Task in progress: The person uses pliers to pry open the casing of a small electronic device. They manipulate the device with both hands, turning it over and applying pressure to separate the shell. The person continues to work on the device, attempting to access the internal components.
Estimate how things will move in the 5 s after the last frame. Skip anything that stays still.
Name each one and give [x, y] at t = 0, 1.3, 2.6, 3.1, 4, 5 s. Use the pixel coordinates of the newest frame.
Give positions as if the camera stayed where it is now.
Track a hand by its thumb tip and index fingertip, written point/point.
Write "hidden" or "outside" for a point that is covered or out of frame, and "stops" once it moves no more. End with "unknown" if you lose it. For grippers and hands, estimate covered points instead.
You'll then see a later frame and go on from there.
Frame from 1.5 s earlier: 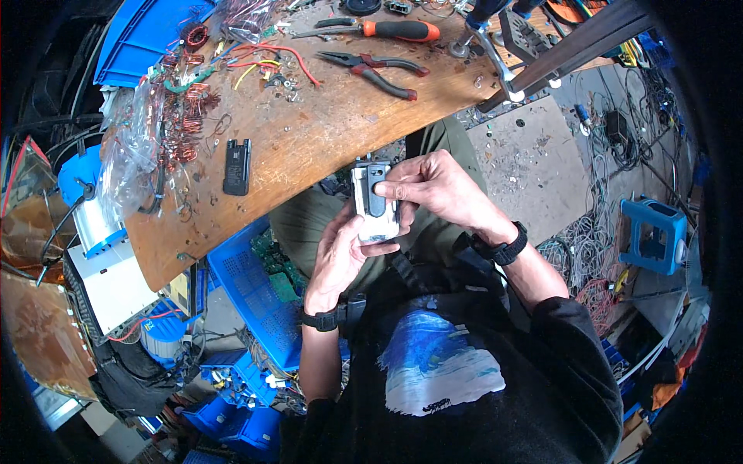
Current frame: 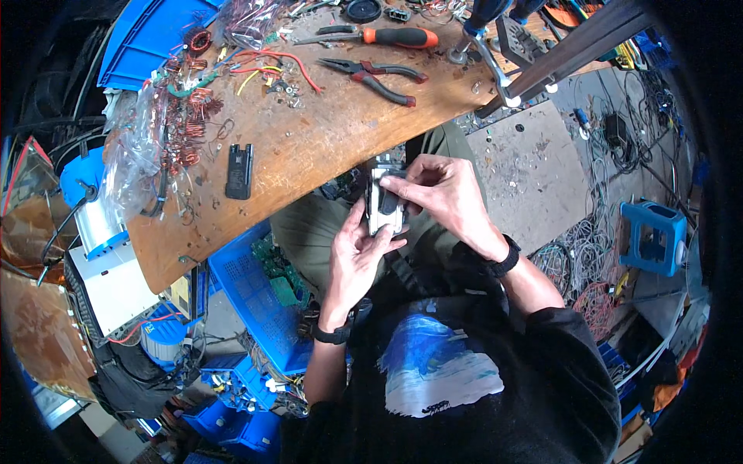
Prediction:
small black and silver electronic device: [385, 202] [393, 207] [388, 209] [373, 213] [338, 235] [342, 218]
left hand: [388, 227]/[378, 191] [374, 238]/[372, 202] [366, 231]/[360, 203] [359, 228]/[342, 197] [348, 251]/[338, 233] [331, 231]/[349, 222]
right hand: [389, 184]/[410, 195] [415, 202]/[399, 175] [418, 195]/[392, 184] [403, 217]/[393, 193] [483, 214]/[476, 201] [520, 224]/[516, 217]

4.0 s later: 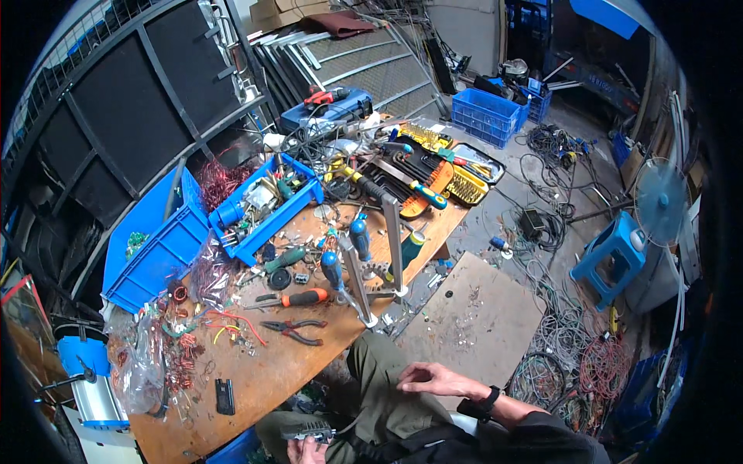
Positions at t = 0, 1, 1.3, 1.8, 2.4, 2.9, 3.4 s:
small black and silver electronic device: [309, 434] [306, 422] [304, 416] [326, 402] [324, 412] [318, 423] [332, 418]
left hand: [320, 444]/[309, 433] [300, 431]/[312, 423] [302, 428]/[316, 422] [323, 411]/[338, 409] [329, 419]/[336, 414] [318, 429]/[323, 424] [348, 425]/[327, 411]
right hand: [406, 388]/[401, 382] [456, 376]/[453, 372] [461, 378]/[459, 375] [481, 381]/[479, 379] [477, 362]/[478, 358] [442, 314]/[444, 304] [351, 419]/[342, 399]

